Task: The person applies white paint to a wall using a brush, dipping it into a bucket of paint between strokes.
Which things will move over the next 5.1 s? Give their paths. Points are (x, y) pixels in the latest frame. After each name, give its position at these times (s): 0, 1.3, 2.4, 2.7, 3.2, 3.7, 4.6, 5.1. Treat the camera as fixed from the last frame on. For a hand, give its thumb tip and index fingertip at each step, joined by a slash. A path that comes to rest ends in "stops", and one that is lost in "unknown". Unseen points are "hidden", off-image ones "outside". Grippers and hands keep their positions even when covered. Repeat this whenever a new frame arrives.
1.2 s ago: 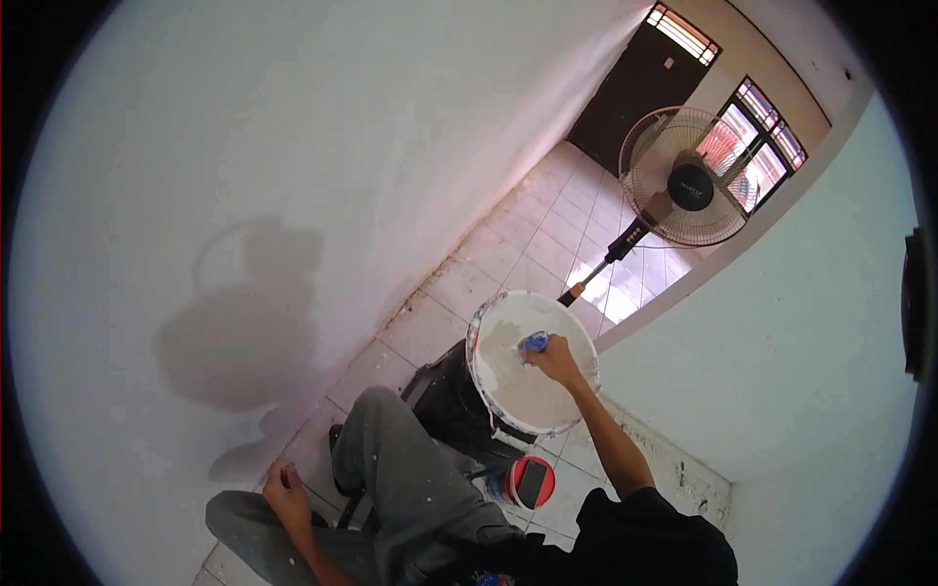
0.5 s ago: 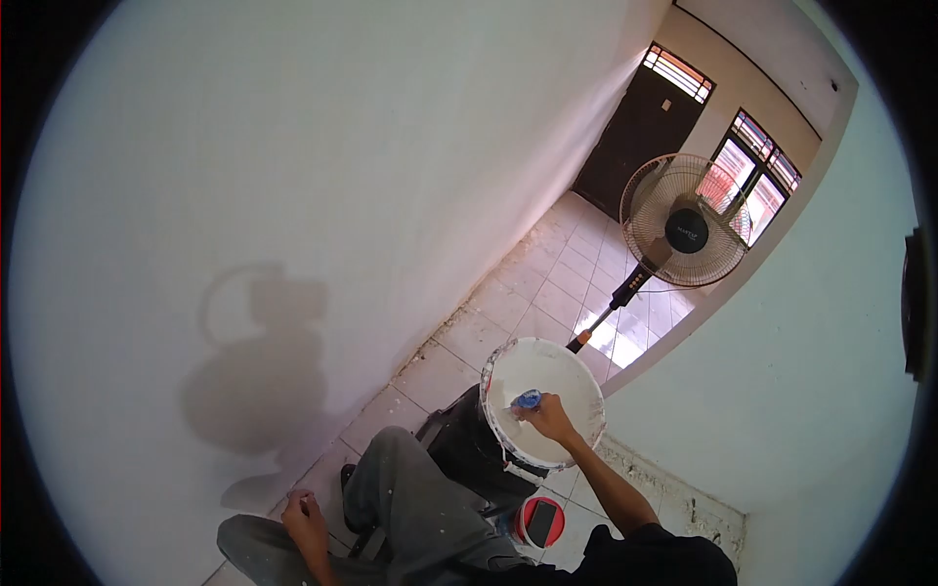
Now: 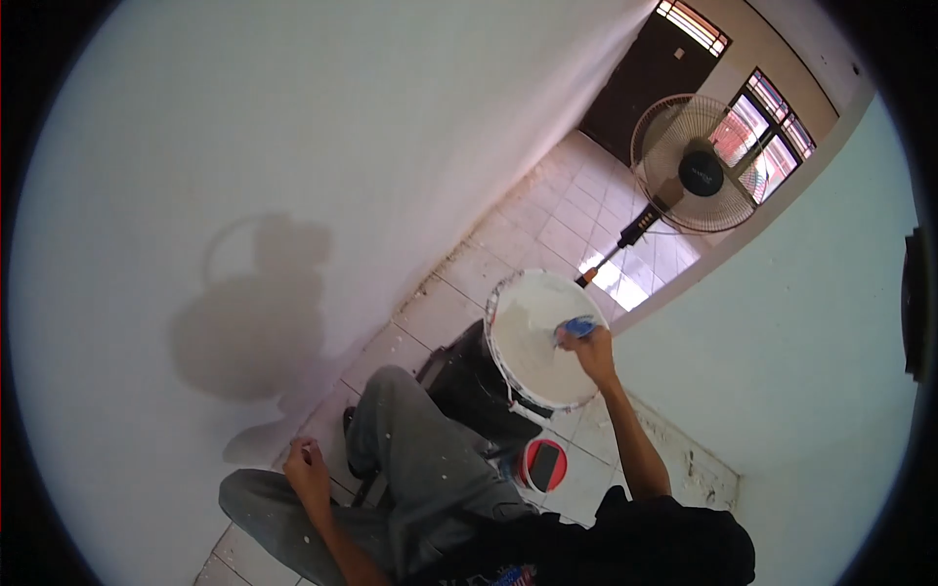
paintbrush with blue handle: (564, 333) (630, 360) hidden hidden hidden (223, 303) (93, 174) hidden
right hand: (564, 332)/(564, 333) (652, 364)/(646, 360) unknown

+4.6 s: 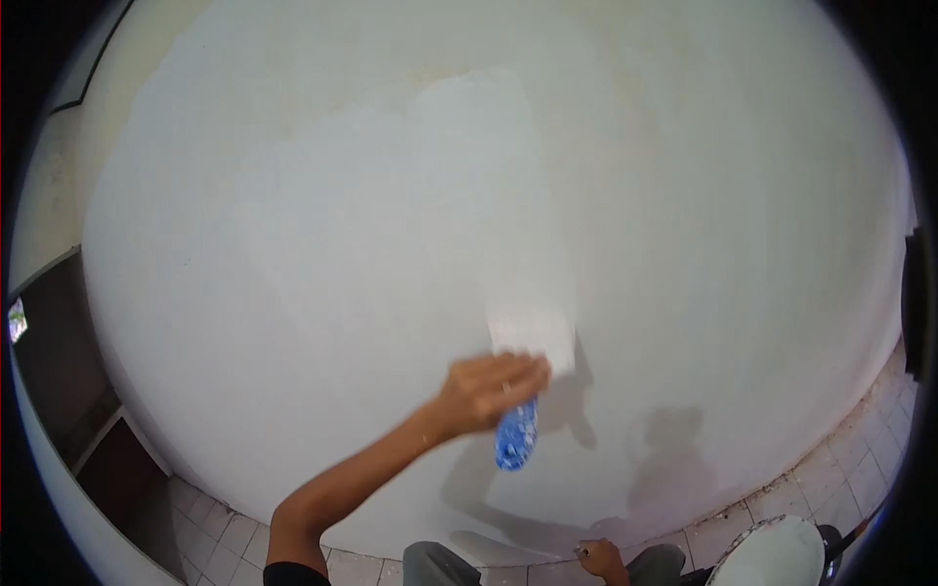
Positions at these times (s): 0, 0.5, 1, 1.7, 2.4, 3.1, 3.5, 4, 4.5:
paintbrush with blue handle: (525, 381) (384, 107) (394, 111) (514, 254) (512, 237) (570, 509) (529, 399) (572, 524) (572, 560)
left hand: (532, 371)/(542, 361) (408, 119)/(406, 102) (412, 122)/(411, 106) (525, 251)/(532, 240) (524, 244)/(532, 234) (571, 512)/(574, 503) (541, 392)/(543, 382) (575, 525)/(579, 521) (568, 562)/(579, 551)
right hand: (578, 554)/(576, 551) (575, 552)/(576, 547) (575, 561)/(575, 554) (597, 537)/(593, 533) (611, 538)/(610, 536) (614, 536)/(612, 533) (614, 536)/(613, 533) (614, 534)/(613, 533) (573, 563)/(575, 576)

